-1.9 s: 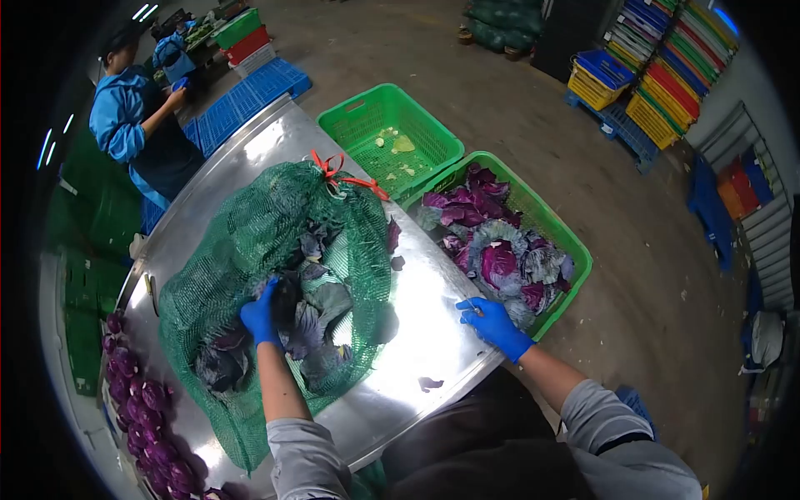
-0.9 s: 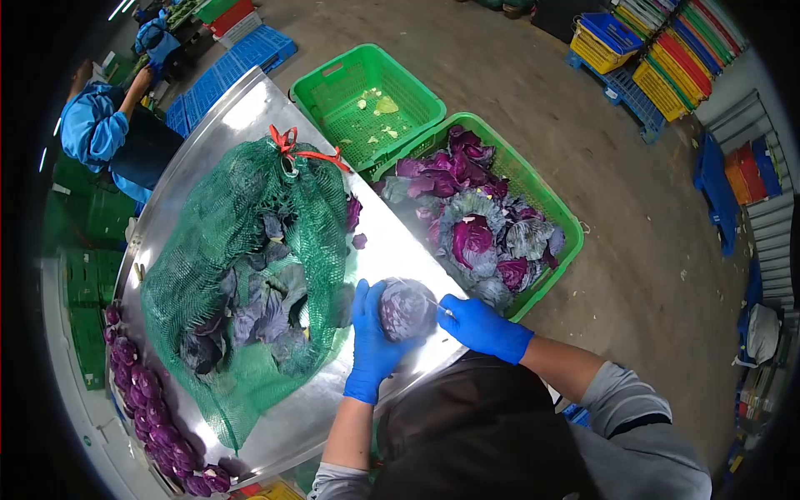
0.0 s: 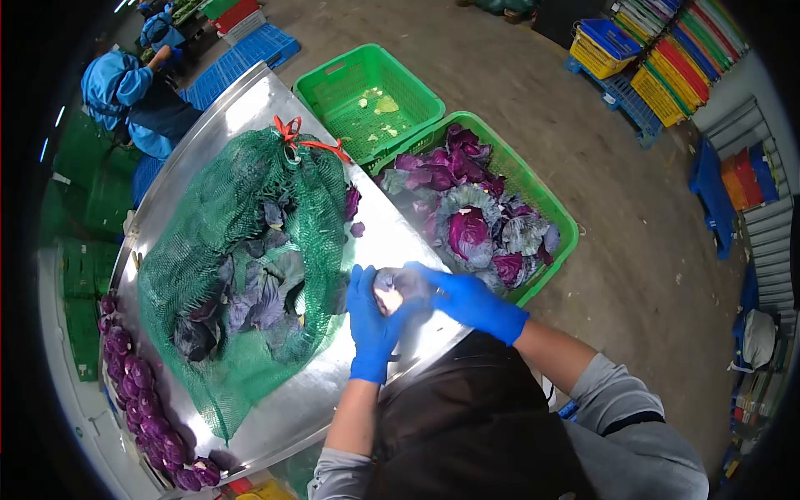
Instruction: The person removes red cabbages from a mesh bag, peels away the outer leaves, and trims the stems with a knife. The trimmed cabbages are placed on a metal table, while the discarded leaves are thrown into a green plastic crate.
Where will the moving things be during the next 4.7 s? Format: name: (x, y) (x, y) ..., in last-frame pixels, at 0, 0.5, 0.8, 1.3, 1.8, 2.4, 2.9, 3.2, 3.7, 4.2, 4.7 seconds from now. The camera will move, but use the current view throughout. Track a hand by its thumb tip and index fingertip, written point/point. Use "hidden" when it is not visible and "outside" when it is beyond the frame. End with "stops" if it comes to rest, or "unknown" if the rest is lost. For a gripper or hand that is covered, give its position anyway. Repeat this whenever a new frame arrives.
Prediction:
knife: hidden hidden (406, 236) (396, 252) (385, 270) (396, 277) (400, 278) (415, 226) (412, 274) (414, 255) (417, 235)
red cabbage: (400, 294) (391, 306) (388, 313) (399, 301) (410, 299) (405, 298) (410, 279) (421, 292) (412, 310) (412, 309) (415, 317)
left hand: (415, 309)/(372, 272) (398, 321)/(355, 281) (393, 334)/(348, 290) (414, 316)/(358, 295) (438, 317)/(384, 271) (419, 324)/(360, 285) (442, 293)/(397, 262) (447, 307)/(402, 270) (439, 340)/(376, 289) (431, 342)/(383, 285) (428, 340)/(381, 292)
right hand: (431, 293)/(422, 258) (412, 284)/(414, 251) (421, 265)/(426, 260) (437, 275)/(440, 266) (416, 296)/(409, 267) (405, 300)/(397, 269) (420, 291)/(424, 238) (428, 255)/(432, 249) (418, 278)/(422, 277) (423, 281)/(421, 260) (435, 263)/(438, 262)

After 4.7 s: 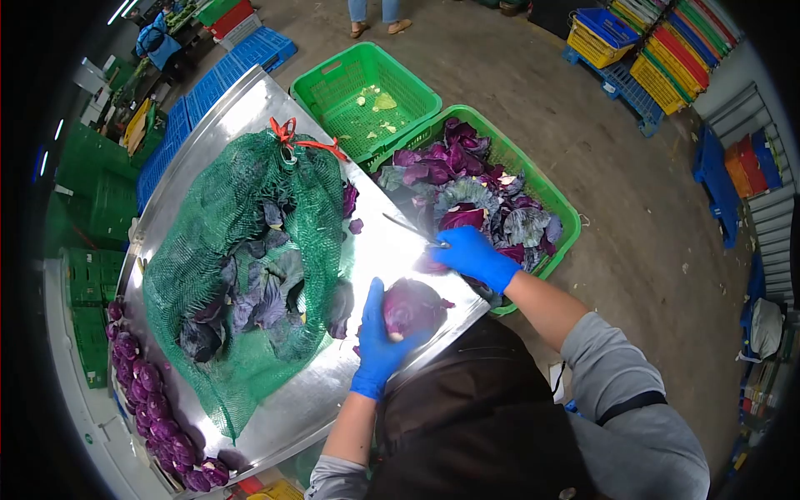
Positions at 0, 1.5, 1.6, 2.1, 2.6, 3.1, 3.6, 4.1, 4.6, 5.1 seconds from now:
knife: (412, 230) (381, 293) (386, 304) (380, 284) (367, 310) (416, 212) (388, 282) (348, 248) (423, 281) (430, 203)
red cabbage: (412, 311) (394, 329) (394, 330) (390, 330) (389, 321) (379, 315) (389, 318) (359, 305) (253, 386) (159, 403)
left hand: (426, 334)/(378, 287) (396, 343)/(365, 308) (398, 345)/(368, 310) (361, 342)/(363, 307) (382, 319)/(371, 291) (339, 308)/(361, 293) (349, 311)/(358, 297) (377, 312)/(374, 288) (245, 395)/(250, 368) (202, 342)/(206, 328)
right hand: (431, 257)/(435, 256) (403, 318)/(400, 297) (404, 311)/(398, 298) (409, 303)/(397, 292) (408, 317)/(381, 293) (415, 256)/(420, 248) (404, 297)/(394, 280) (386, 284)/(375, 270) (416, 295)/(413, 293) (434, 221)/(429, 213)

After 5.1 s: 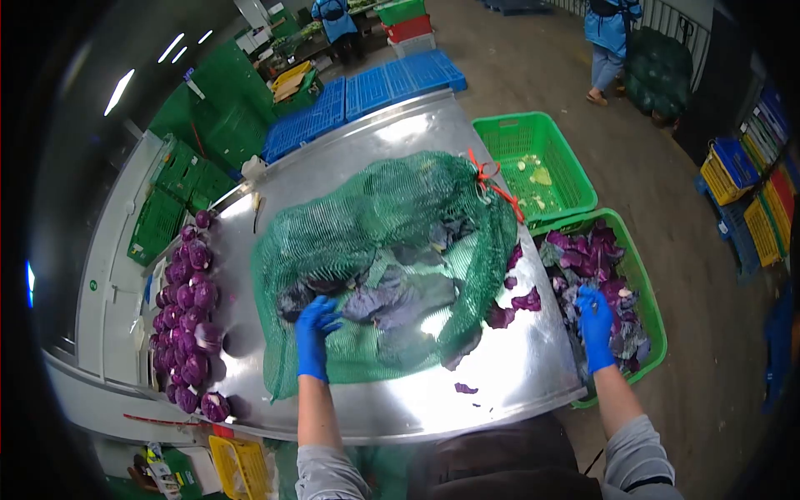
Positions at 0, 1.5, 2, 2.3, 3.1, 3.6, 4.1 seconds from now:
knife: (580, 290) (557, 314) (552, 319) (553, 318) (556, 349) (543, 370) (535, 347)
red cabbage: hidden (415, 260) (425, 278) (424, 279) (518, 356) (522, 353) (513, 348)
left hand: (317, 308)/(325, 298) (418, 271)/(396, 243) (413, 290)/(399, 262) (440, 290)/(428, 253) (529, 364)/(502, 324) (538, 359)/(510, 323) (523, 361)/(500, 326)
right hand: (576, 306)/(575, 298) (546, 328)/(542, 330) (538, 331)/(538, 334) (546, 327)/(541, 330) (550, 354)/(551, 347) (542, 375)/(544, 375) (536, 363)/(540, 349)

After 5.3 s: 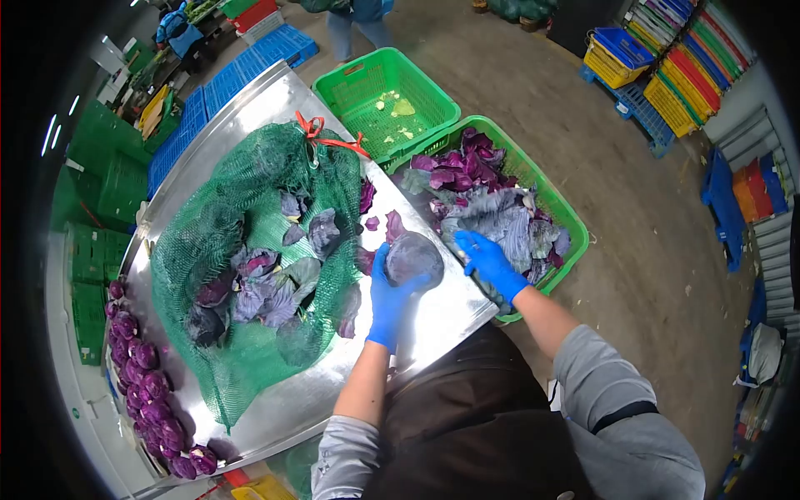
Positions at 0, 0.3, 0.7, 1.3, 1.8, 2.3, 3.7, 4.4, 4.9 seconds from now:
knife: (455, 240) (447, 233) (456, 257) hidden hidden (435, 250) (424, 288) (396, 276) (492, 225)
red cabbage: (414, 261) (425, 254) (423, 284) (439, 286) (403, 290) (422, 279) (416, 287) (411, 298) (373, 310)
left hand: (424, 278)/(389, 244) (446, 273)/(403, 236) (444, 294)/(399, 261) (461, 301)/(425, 263) (430, 304)/(376, 282) (452, 283)/(416, 252) (433, 281)/(411, 268) (436, 301)/(404, 272) (355, 315)/(358, 295)
right hand: (462, 240)/(457, 234) (445, 241)/(449, 224) (452, 266)/(460, 240) (460, 271)/(463, 254) (459, 254)/(474, 233) (446, 273)/(452, 231) (441, 301)/(444, 261) (414, 287)/(416, 278) (474, 246)/(472, 248)

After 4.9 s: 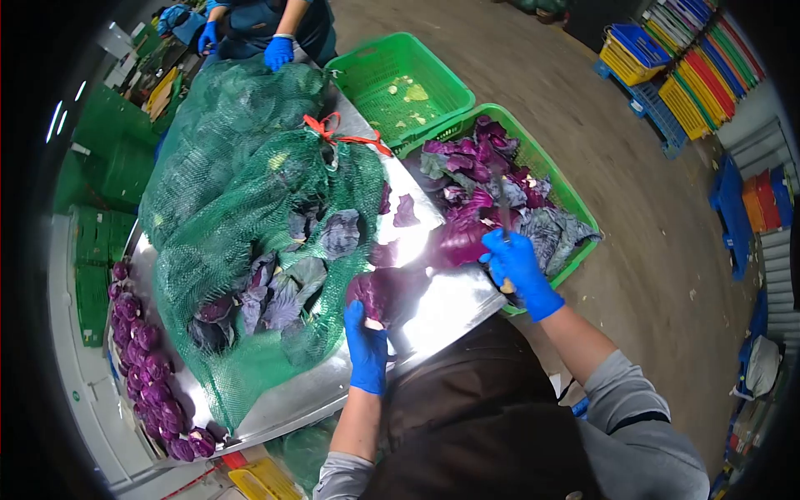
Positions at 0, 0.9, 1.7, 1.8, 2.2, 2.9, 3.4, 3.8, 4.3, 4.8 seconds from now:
knife: (505, 219) hidden (374, 267) (427, 262) (431, 241) (453, 221) (450, 223) (378, 247) (465, 256) (427, 241)
red cabbage: (379, 297) (373, 288) (391, 327) (355, 332) (153, 361) stops
red cabbage: hidden hidden hidden hidden hidden hidden (257, 292) (352, 271) (413, 281) (411, 276)
left hand: (360, 304)/(365, 283) (343, 291)/(381, 271) (363, 354)/(355, 314) (309, 365)/(311, 333) (187, 387)/(189, 362) (238, 238)/(223, 236) (274, 285)/(261, 278) (332, 284)/(313, 265) (418, 306)/(384, 254) (265, 321)/(243, 301)
right hand: (485, 239)/(483, 241) (417, 282)/(408, 234) (390, 272)/(378, 262) (410, 251)/(404, 248) (425, 250)/(426, 239) (444, 247)/(439, 250) (440, 245)/(437, 250) (374, 267)/(379, 248) (447, 275)/(450, 253) (418, 250)/(425, 236)

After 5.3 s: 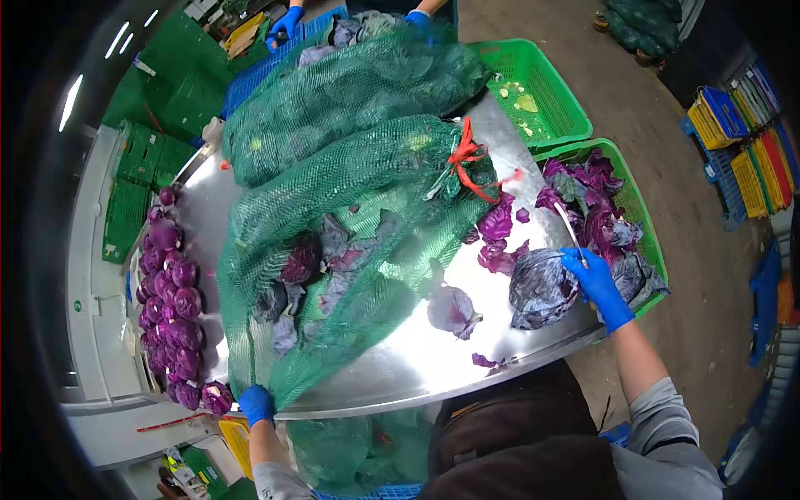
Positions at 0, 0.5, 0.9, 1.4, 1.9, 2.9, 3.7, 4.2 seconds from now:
knife: (570, 232) (576, 238) (563, 260) (589, 302) (574, 288) (601, 261) (610, 232) (588, 255)
red cabbage: (544, 287) (543, 288) (540, 288) (558, 286) (566, 282) (579, 286) (559, 293) (580, 272)
green mesh bag with red tie: (348, 250) (331, 295) (354, 297) (364, 299) stops
left hand: (264, 389)/(263, 394) (265, 439)/(263, 445) (288, 395)/(284, 393) (571, 289)/(531, 242) (582, 284)/(542, 252) (574, 286)/(540, 253) (560, 322)/(539, 256) (593, 290)/(553, 243)
right hand: (564, 261)/(563, 257) (564, 264)/(565, 261) (560, 270)/(562, 262) (586, 308)/(585, 304) (578, 305)/(577, 301) (601, 275)/(599, 250) (611, 252)/(616, 235) (598, 282)/(606, 242)

